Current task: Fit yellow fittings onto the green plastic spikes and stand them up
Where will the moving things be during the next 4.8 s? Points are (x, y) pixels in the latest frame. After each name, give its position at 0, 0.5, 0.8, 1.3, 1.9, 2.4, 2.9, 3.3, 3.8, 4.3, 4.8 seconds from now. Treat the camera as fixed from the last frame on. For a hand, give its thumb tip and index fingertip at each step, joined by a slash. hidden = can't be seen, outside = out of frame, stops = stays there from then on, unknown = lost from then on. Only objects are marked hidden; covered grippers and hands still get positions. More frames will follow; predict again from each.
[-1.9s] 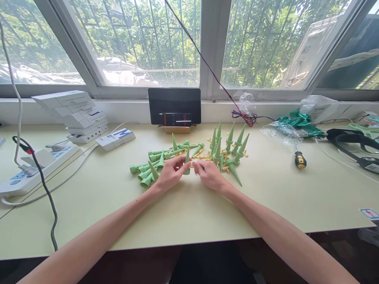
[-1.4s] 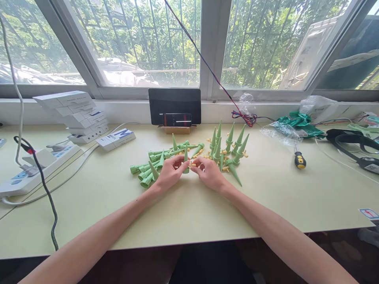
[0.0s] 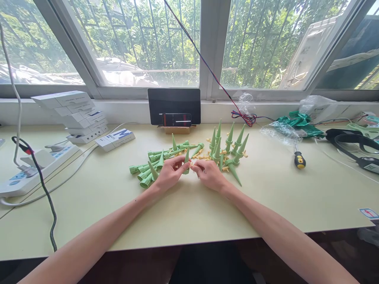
left hand: (191, 164)/(192, 165) (190, 161)/(186, 169) (190, 161)/(188, 169) (190, 162)/(187, 171) (190, 162)/(189, 169) (193, 164)/(193, 164) (193, 164)/(191, 166) stops
right hand: (192, 166)/(199, 175) (192, 166)/(194, 172) (192, 168)/(196, 172) (194, 170)/(197, 173) (194, 169)/(197, 174) (191, 167)/(192, 170) (192, 168)/(195, 170) (193, 169)/(197, 172) stops

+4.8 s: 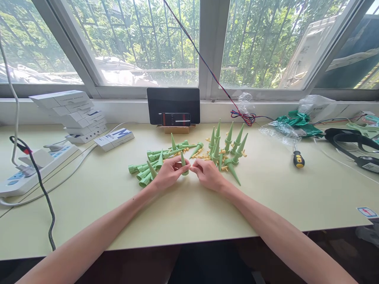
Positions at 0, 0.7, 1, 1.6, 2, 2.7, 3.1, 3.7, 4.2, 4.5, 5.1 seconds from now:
green plastic spike: (184, 163) (184, 162) (184, 163) (185, 165) (185, 163) (187, 164) (188, 164) (190, 165) (190, 169) (191, 171) (195, 169)
left hand: (193, 167)/(190, 169) (187, 157)/(191, 160) (187, 159)/(191, 163) (189, 159)/(189, 166) (189, 160)/(189, 167) (190, 161)/(190, 166) (189, 160)/(189, 166) (184, 157)/(192, 162) stops
right hand: (192, 167)/(197, 173) (187, 173)/(188, 170) (188, 174)/(189, 173) (190, 175)/(191, 174) (189, 173)/(192, 174) (190, 168)/(190, 167) (189, 170)/(190, 168) (190, 166)/(189, 163) (192, 167)/(189, 164) (193, 168)/(190, 163) (197, 163)/(195, 159)

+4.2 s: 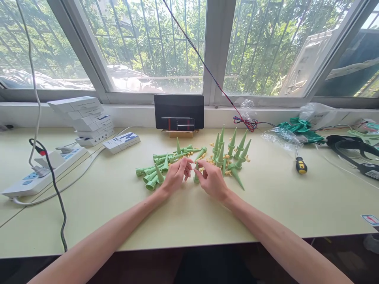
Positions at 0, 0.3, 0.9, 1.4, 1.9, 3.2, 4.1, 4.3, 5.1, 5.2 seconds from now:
green plastic spike: (197, 172) (197, 174) (201, 172) (199, 173) (207, 178) (254, 170) stops
green plastic spike: (221, 155) (221, 155) (221, 155) (221, 155) (221, 155) (221, 155) (214, 153) stops
green plastic spike: (224, 167) (224, 167) (224, 167) (224, 167) (224, 167) (224, 167) (224, 159) (222, 158) hidden hidden
left hand: (188, 158)/(195, 164) (187, 158)/(194, 164) (188, 159)/(194, 165) (188, 160)/(194, 165) (193, 162)/(196, 168) (200, 175)/(203, 176) (212, 163)/(211, 162) (211, 163)/(211, 163) (214, 158)/(212, 161) (214, 158)/(212, 161)
right hand: (197, 170)/(194, 167) (198, 172)/(195, 167) (202, 166)/(199, 163) (197, 170)/(194, 167) (198, 179)/(194, 178) (250, 168)/(259, 159) (225, 164)/(223, 157) (221, 161)/(220, 156) stops

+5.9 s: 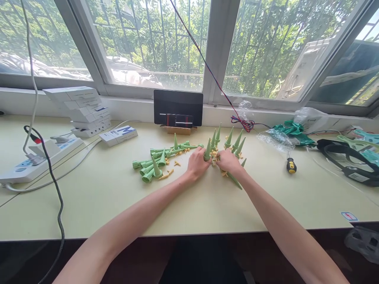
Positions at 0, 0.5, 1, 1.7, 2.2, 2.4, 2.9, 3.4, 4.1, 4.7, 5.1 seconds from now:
green plastic spike: (207, 151) (207, 151) (206, 151) (208, 151) (212, 151) (215, 151) (216, 152) (215, 152) (215, 152) (215, 152) hidden
left hand: (210, 157)/(207, 160) (210, 157)/(207, 159) (208, 158)/(208, 159) (210, 158)/(210, 159) (217, 161)/(212, 158) (217, 162)/(215, 155) (216, 165)/(211, 154) (216, 172)/(214, 174) (216, 174)/(215, 175) (215, 174)/(213, 178) (207, 167)/(209, 166)
right hand: (218, 162)/(218, 159) (218, 166)/(215, 165) (214, 173)/(212, 176) (213, 180)/(210, 179) (228, 178)/(224, 167) (225, 175)/(224, 164) (218, 169)/(222, 163) (219, 174)/(221, 166) (221, 180)/(220, 162) (230, 183)/(229, 167) (219, 170)/(214, 165)

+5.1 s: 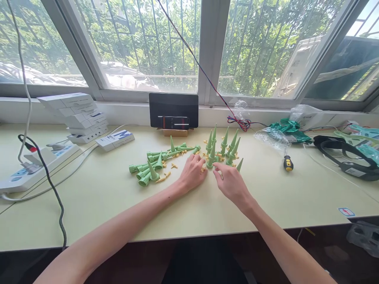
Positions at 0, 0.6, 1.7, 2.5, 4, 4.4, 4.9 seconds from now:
green plastic spike: (195, 150) hidden hidden hidden hidden hidden (187, 153)
left hand: (204, 169)/(207, 167) (203, 159)/(207, 154) (207, 155)/(209, 154) (204, 155)/(204, 160) (192, 181)/(195, 185) (192, 181)/(195, 185) (190, 178)/(195, 179)
right hand: (216, 171)/(211, 166) (212, 173)/(208, 171) (216, 178)/(217, 182) (212, 181)/(214, 185) (196, 157)/(190, 159) stops

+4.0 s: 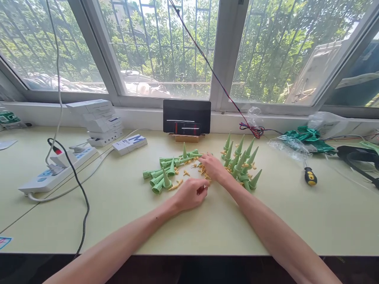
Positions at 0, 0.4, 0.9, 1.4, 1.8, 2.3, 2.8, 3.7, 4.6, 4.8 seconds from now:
green plastic spike: hidden hidden (200, 159) (204, 161) (206, 170) (197, 162) (195, 162) (194, 161) (192, 158) (192, 157)
left hand: (205, 189)/(208, 194) (205, 189)/(208, 193) (203, 185)/(207, 187) (200, 174)/(202, 172) (206, 179)/(209, 172) (202, 172)/(198, 169) (203, 170)/(199, 168) (201, 169)/(199, 167) (194, 161)/(195, 163) (192, 159)/(192, 165)
right hand: (208, 163)/(201, 165) (206, 164)/(201, 168) (205, 165)/(201, 166) (207, 157)/(203, 158) (212, 162)/(211, 163) (205, 172)/(204, 174) (204, 185)/(202, 183) (201, 186)/(202, 189) (202, 183)/(204, 186) (203, 180)/(205, 185)

